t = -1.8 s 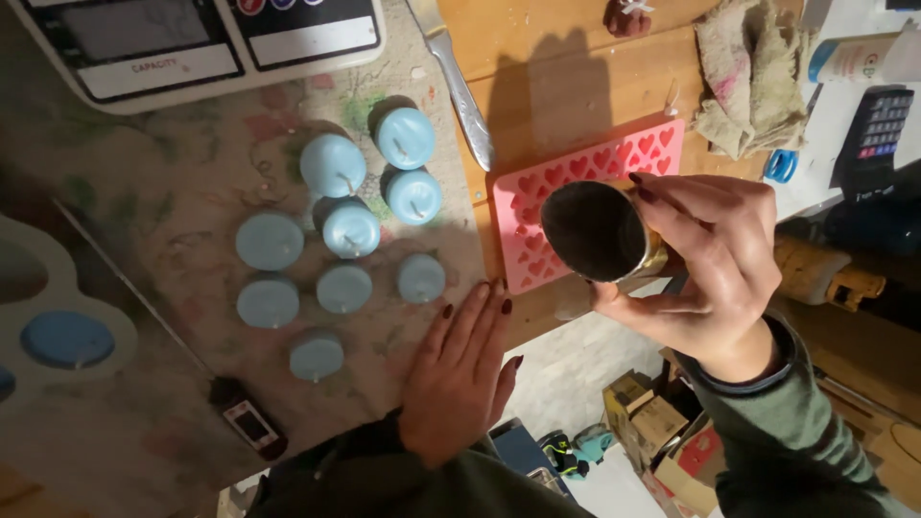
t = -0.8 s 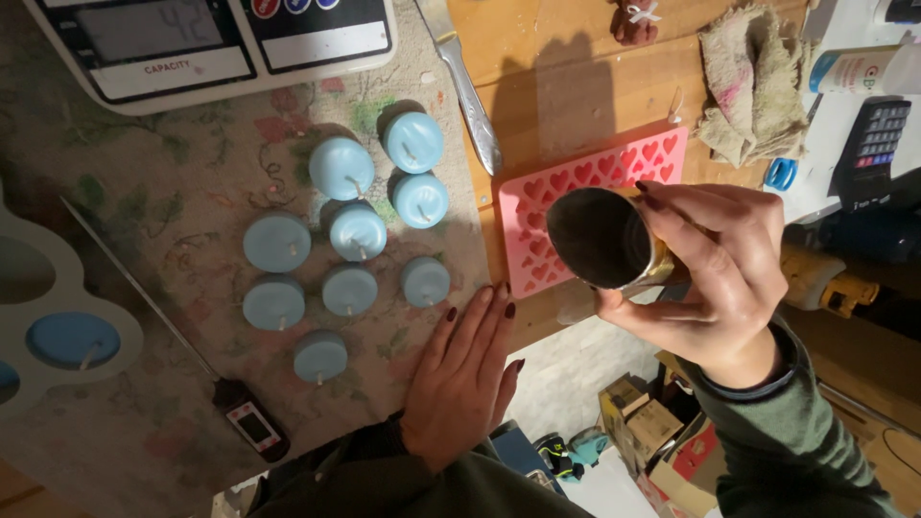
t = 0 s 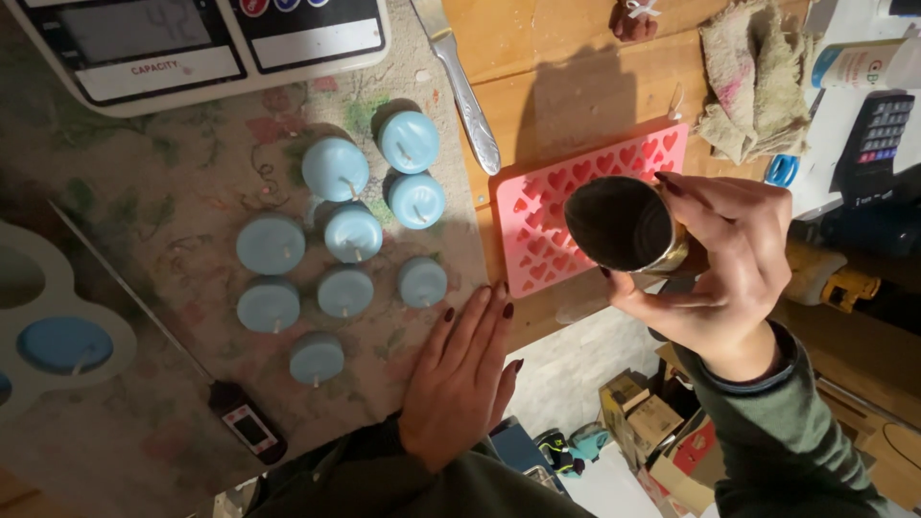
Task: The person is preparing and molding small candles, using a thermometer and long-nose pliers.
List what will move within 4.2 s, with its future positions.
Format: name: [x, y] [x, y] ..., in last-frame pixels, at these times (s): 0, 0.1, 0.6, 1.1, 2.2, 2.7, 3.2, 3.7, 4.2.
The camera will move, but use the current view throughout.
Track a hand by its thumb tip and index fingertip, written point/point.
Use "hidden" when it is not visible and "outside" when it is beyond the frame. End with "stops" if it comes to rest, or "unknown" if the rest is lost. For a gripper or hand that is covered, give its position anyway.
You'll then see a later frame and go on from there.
gold metal pouring can: [625, 224] [621, 225] [621, 226] [622, 227] [661, 218] [640, 212] [637, 211] [638, 211] [645, 213]
right hand: [610, 248]/[671, 194] [608, 246]/[667, 191] [608, 249]/[661, 191] [610, 251]/[662, 194] [638, 240]/[706, 196] [626, 240]/[670, 184] stops

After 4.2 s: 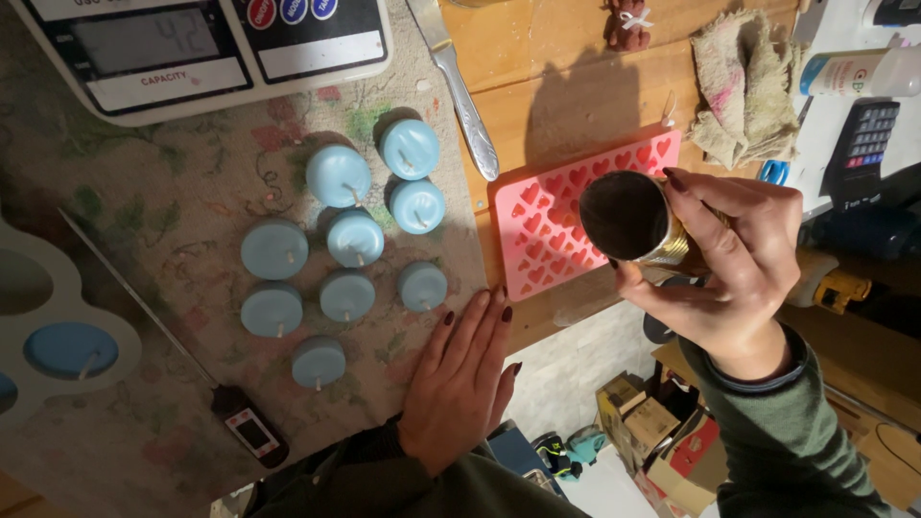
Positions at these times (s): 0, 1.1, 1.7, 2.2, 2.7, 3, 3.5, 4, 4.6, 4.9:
gold metal pouring can: [633, 217] [920, 379] [748, 506] hidden hidden hidden hidden hidden hidden hidden
left hand: [514, 366]/[503, 309] [508, 376]/[498, 321] [452, 420]/[501, 404] outside [35, 489]/[5, 490] [50, 473]/[19, 473] outside/[74, 502] [165, 364]/[139, 349] outside [271, 516]/outside
right hand: [623, 243]/[667, 186] [730, 335]/outside [637, 411]/[733, 341] unknown

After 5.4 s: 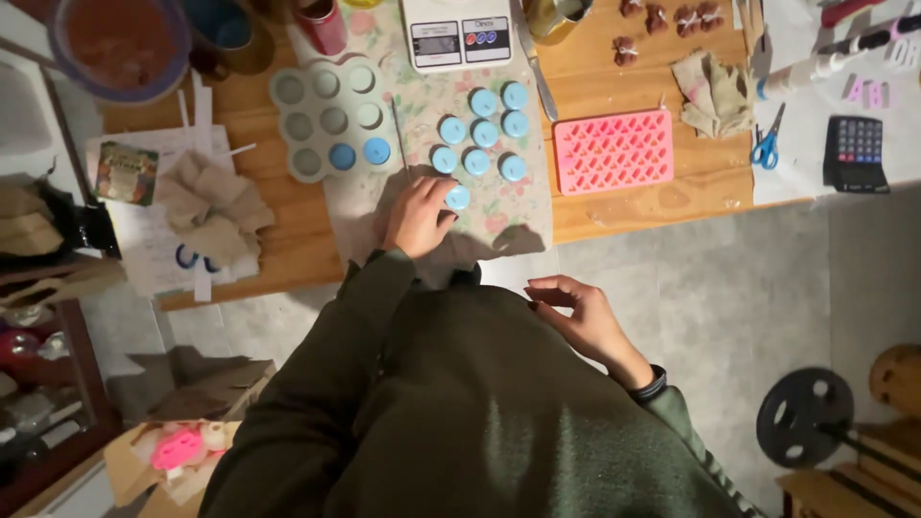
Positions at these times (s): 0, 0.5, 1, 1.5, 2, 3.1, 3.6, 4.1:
light blue tealight candle: [456, 197] [474, 213] [491, 220] [507, 211] [522, 225] [373, 213] stops
light blue tealight candle: [445, 160] [445, 160] [445, 160] [445, 160] [445, 160] [445, 160] [447, 165] [485, 198]
left hand: [453, 217]/[455, 186] [475, 223]/[475, 198] [494, 234]/[495, 191] [496, 217]/[505, 203] [522, 238]/[524, 208] [376, 224]/[359, 199] [454, 190]/[440, 157] [490, 213]/[486, 183]
right hand: [539, 307]/[532, 286] [511, 265]/[515, 224] [521, 250]/[519, 206] [550, 235]/[525, 241] [576, 215]/[539, 206] [524, 214]/[530, 216] [530, 224]/[541, 224] [542, 239]/[541, 216]

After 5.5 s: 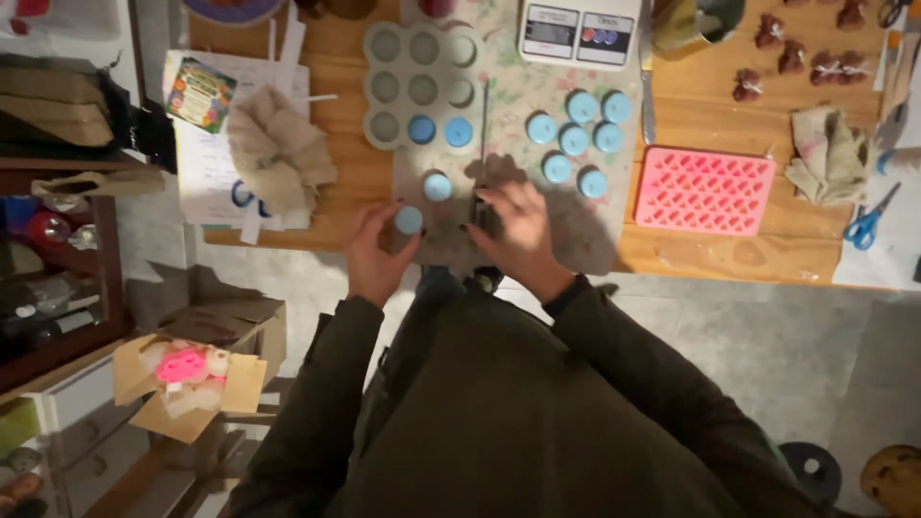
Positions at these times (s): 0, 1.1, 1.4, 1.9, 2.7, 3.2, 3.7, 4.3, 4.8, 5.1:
light blue tealight candle: [409, 220] [415, 182] stops
light blue tealight candle: [557, 168] [557, 168] [554, 181] [607, 247] [536, 243] [421, 216] stops
light blue tealight candle: [591, 183] [591, 183] [591, 183] [591, 183] [591, 183] [596, 186] [586, 214] [602, 245] stops
left hand: [416, 233]/[401, 204] [554, 204]/[545, 167] [565, 195]/[557, 175] [621, 260]/[623, 235] [549, 257]/[539, 236] [432, 228]/[409, 215] [522, 260]/[504, 220] [607, 261]/[607, 225] stops
right hand: [474, 221]/[480, 198] [558, 261]/[568, 258] [603, 279]/[607, 275] [625, 280]/[645, 242] [643, 262]/[637, 242] [574, 205]/[617, 175] [577, 224]/[601, 212] [598, 274]/[626, 231] [609, 289]/[619, 256] [620, 294]/[630, 261]

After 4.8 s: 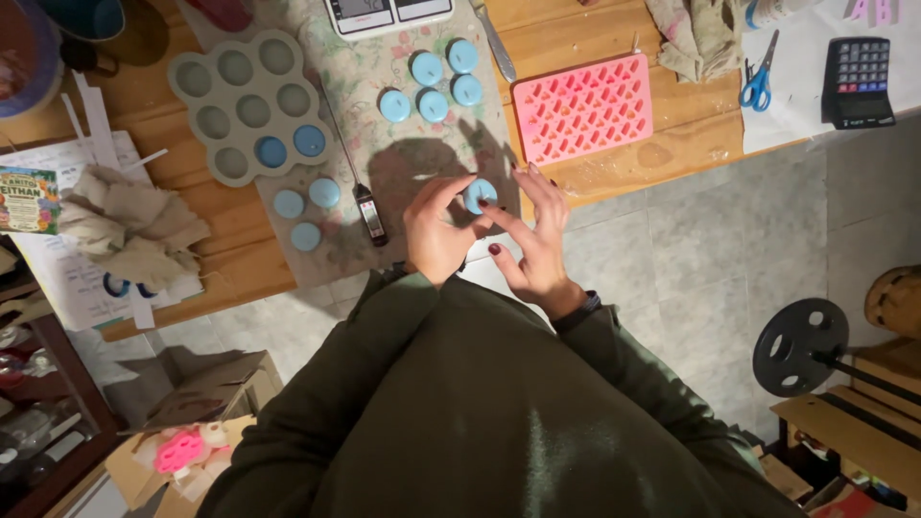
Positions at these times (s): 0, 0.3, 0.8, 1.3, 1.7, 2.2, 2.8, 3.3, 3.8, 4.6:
light blue tealight candle: [481, 197] [480, 198] [483, 199] [415, 246] [324, 279] [320, 241] [327, 225] stops
light blue tealight candle: [432, 105] [432, 105] [432, 105] [432, 105] [432, 105] [432, 105] [431, 100] [445, 170] [481, 182] [473, 190]
digital probe thermometer: [370, 216] [370, 216] [370, 216] [370, 216] [351, 209] [361, 161] [378, 154] stops
left hand: [491, 212]/[473, 176] [493, 215]/[473, 179] [494, 213]/[476, 183] [433, 256]/[400, 225] [341, 285]/[305, 274] [339, 239]/[305, 234] [356, 249]/[327, 239] [443, 202]/[410, 158] [491, 194]/[464, 144] [489, 204]/[442, 142]
right hand: [490, 244]/[488, 207] [502, 244]/[500, 207] [548, 175]/[490, 179] [492, 168]/[488, 182] [338, 232]/[372, 222] [361, 176]/[393, 168] [416, 129]/[439, 85] [454, 185]/[453, 164] [535, 148]/[473, 172] [520, 202]/[503, 175]

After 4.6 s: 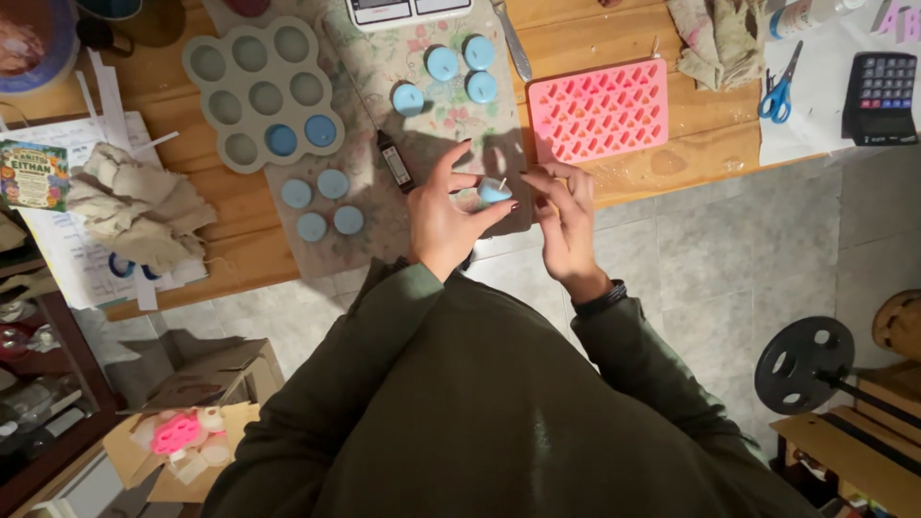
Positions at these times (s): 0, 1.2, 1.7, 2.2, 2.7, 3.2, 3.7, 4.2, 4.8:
light blue tealight candle: [494, 191] [472, 156] [440, 152] [435, 165] [392, 188] [375, 169] hidden hidden [405, 150]
light blue tealight candle: [407, 98] [407, 98] [407, 98] [407, 98] [407, 98] [407, 98] [407, 98] [438, 90] [563, 158]
black long-handled wick trimmer: hidden hidden outside outside outside [808, 14] [820, 131] [797, 117] [727, 118]
left hand: [511, 206]/[467, 142] [474, 183]/[473, 144] [437, 167]/[428, 139] [427, 183]/[414, 154] [395, 209]/[375, 185] [386, 179]/[374, 140] [394, 162]/[402, 147] [444, 111]/[433, 70] [557, 185]/[577, 133]
right hand: [542, 206]/[526, 178] [734, 111]/[736, 105] outside outside outside [767, 144]/[779, 156] [823, 195]/[773, 197] [786, 172]/[776, 170] [636, 190]/[649, 173]

